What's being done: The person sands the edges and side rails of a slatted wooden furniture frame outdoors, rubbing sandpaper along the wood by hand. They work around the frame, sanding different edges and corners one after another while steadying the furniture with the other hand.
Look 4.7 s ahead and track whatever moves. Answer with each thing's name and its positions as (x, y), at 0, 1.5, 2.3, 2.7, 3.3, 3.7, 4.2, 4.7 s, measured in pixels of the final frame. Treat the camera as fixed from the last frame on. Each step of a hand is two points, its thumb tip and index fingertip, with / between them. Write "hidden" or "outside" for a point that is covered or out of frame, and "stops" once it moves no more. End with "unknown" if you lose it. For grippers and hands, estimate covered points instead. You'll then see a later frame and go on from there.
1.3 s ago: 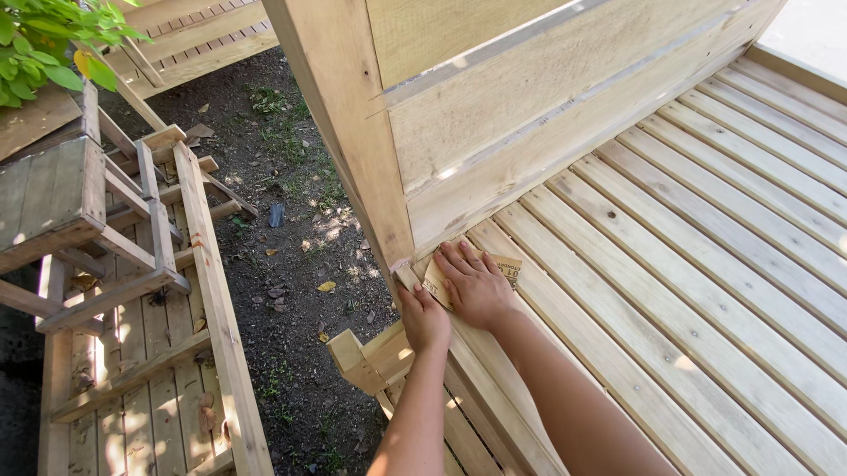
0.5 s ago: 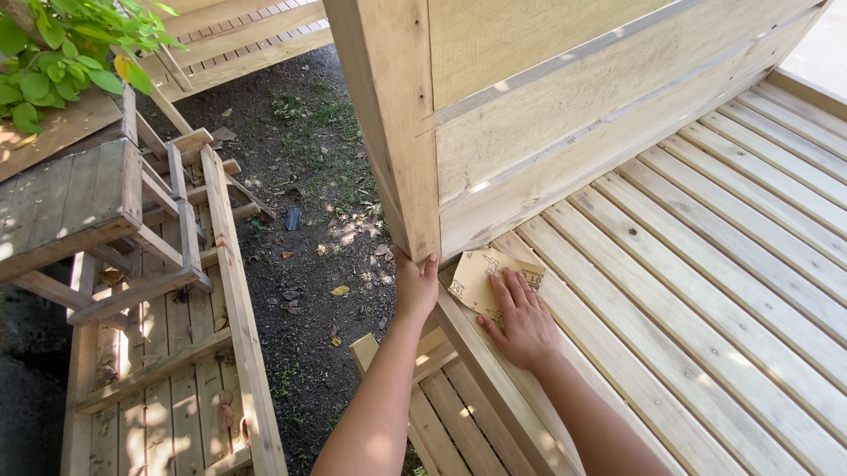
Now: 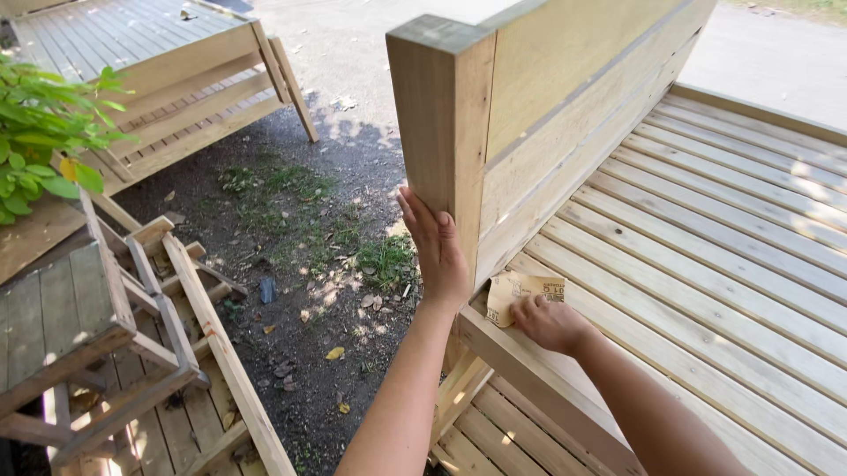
sandpaper sheet with tan back and black grit: (523, 295) (482, 146) (484, 176) (485, 159) (474, 198) (485, 208) (482, 118) (498, 95)
left hand: (442, 220)/(405, 193) (410, 103)/(441, 111) (415, 107)/(444, 107) (414, 111)/(445, 110) (408, 106)/(440, 122) (399, 99)/(431, 100) (397, 99)/(441, 105) (400, 104)/(443, 109)
right hand: (519, 327)/(518, 303) (451, 217)/(458, 174) (456, 226)/(453, 189) (453, 215)/(462, 175) (425, 223)/(446, 177) (424, 245)/(474, 188) (440, 158)/(482, 97) (440, 137)/(487, 70)

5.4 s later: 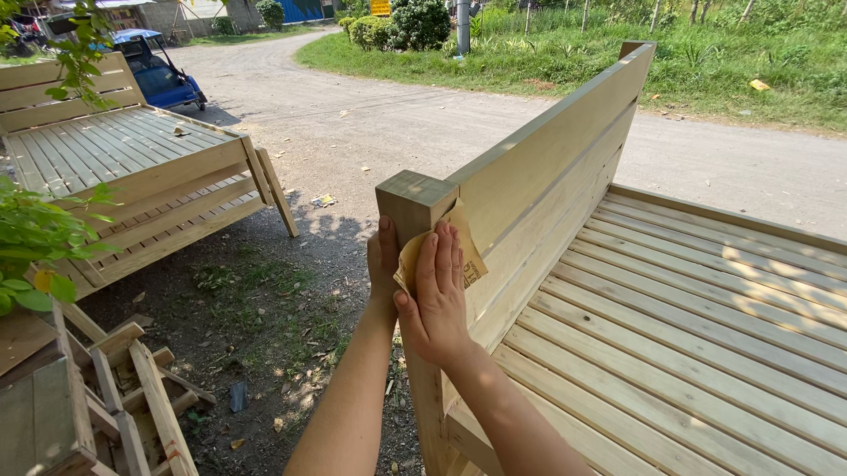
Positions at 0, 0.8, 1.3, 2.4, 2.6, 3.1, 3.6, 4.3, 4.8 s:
sandpaper sheet with tan back and black grit: (445, 251) (459, 259) (458, 336) (465, 404) (481, 336) (484, 383) (473, 452) (489, 365) (490, 401)
left hand: (380, 222)/(420, 233) (382, 223)/(415, 235) (383, 223)/(416, 230) (395, 298)/(420, 289) (419, 332)/(439, 321) (421, 342)/(435, 351) (421, 346)/(438, 341) (423, 338)/(439, 343) (428, 335)/(448, 327)
right hand: (399, 285)/(437, 222) (428, 280)/(439, 233) (411, 353)/(447, 313) (438, 400)/(475, 370) (455, 385)/(474, 352) (468, 408)/(457, 395) (474, 425)/(464, 416) (472, 410)/(451, 412) (482, 413)/(461, 427)

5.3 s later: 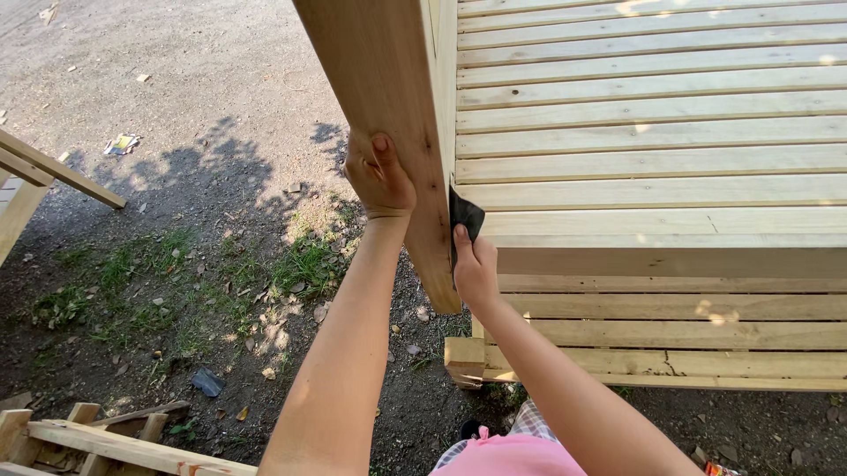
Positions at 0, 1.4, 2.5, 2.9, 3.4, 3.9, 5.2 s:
sandpaper sheet with tan back and black grit: (464, 217) (468, 145) (402, 21) outside outside outside outside
left hand: (381, 140)/(386, 130) (437, 264)/(411, 215) (247, 22)/(257, 14) outside outside outside outside
right hand: (454, 215)/(447, 241) (464, 166)/(444, 178) (388, 82)/(382, 7) outside outside (340, 45)/outside outside

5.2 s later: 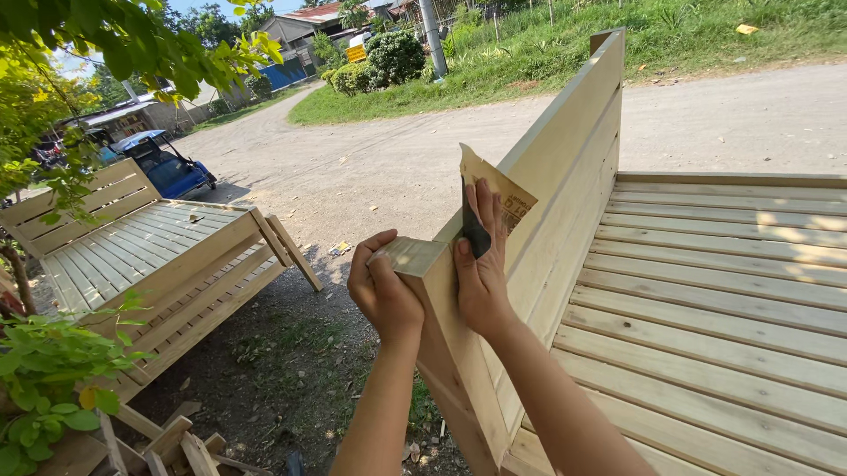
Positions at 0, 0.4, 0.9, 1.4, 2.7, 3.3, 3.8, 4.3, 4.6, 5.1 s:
sandpaper sheet with tan back and black grit: (491, 197) (477, 182) (526, 198) (535, 230) outside outside outside outside outside outside
left hand: (380, 254)/(395, 239) (374, 258)/(389, 242) (371, 256)/(390, 241) (406, 242)/(428, 235) (390, 286)/(465, 277) (452, 459)/(497, 457) outside/(506, 473) outside/(487, 454) outside/(474, 475) outside
right hand: (464, 245)/(477, 198) (451, 221)/(447, 174) (498, 210)/(507, 175) (519, 256)/(514, 240) (464, 458)/(470, 442) outside outside outside outside outside

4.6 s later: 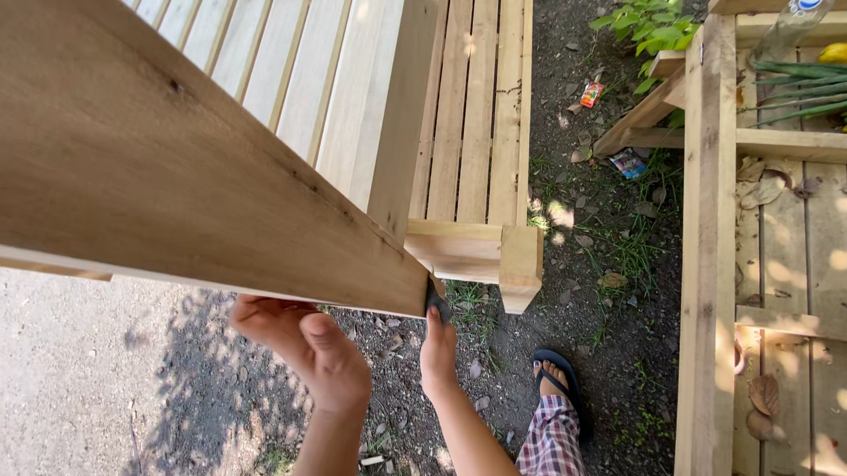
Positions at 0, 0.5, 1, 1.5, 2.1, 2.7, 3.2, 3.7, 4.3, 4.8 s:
sandpaper sheet with tan back and black grit: (437, 297) (442, 296) (447, 301) (450, 310) (449, 322) (450, 301) (448, 316) (444, 312) (383, 243) hidden
left hand: (316, 316)/(275, 293) (403, 296)/(348, 280) (404, 311)/(385, 301) (404, 322)/(392, 311) (406, 329)/(396, 320) (408, 335)/(396, 326) (392, 341)/(375, 329) (390, 341)/(372, 328) (360, 285)/(345, 257) unknown
right hand: (436, 303)/(423, 322) (439, 300)/(430, 299) (445, 306)/(435, 303) (446, 319)/(436, 319) (449, 319)/(444, 311) (445, 298)/(431, 305) (445, 310)/(434, 311) (439, 315)/(425, 314) (366, 268)/(378, 218) unknown

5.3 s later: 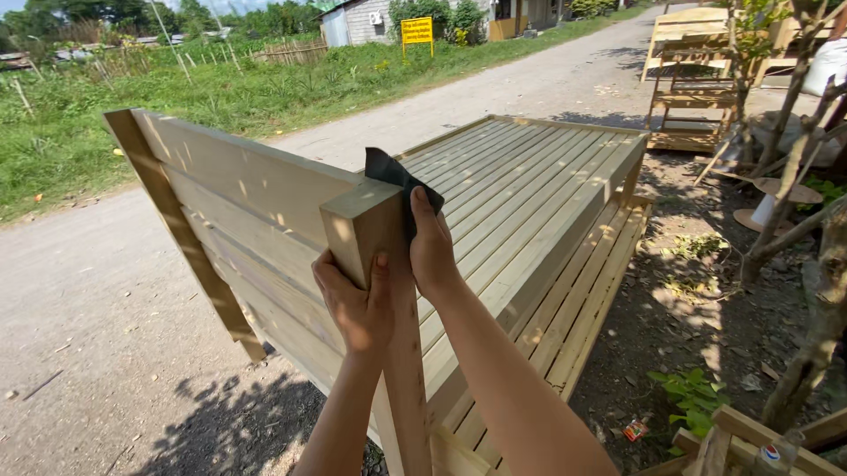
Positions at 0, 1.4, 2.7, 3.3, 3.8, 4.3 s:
sandpaper sheet with tan back and black grit: (401, 182) (387, 367) (383, 325) (383, 262) (392, 314) (394, 366)
left hand: (382, 255)/(344, 249) (315, 249)/(297, 263) (322, 255)/(300, 258) (331, 243)/(308, 258) stops
right hand: (425, 207)/(401, 207) (377, 364)/(363, 391) (382, 319)/(361, 324) (388, 268)/(364, 272) (398, 299)/(376, 305) (393, 348)/(381, 359)

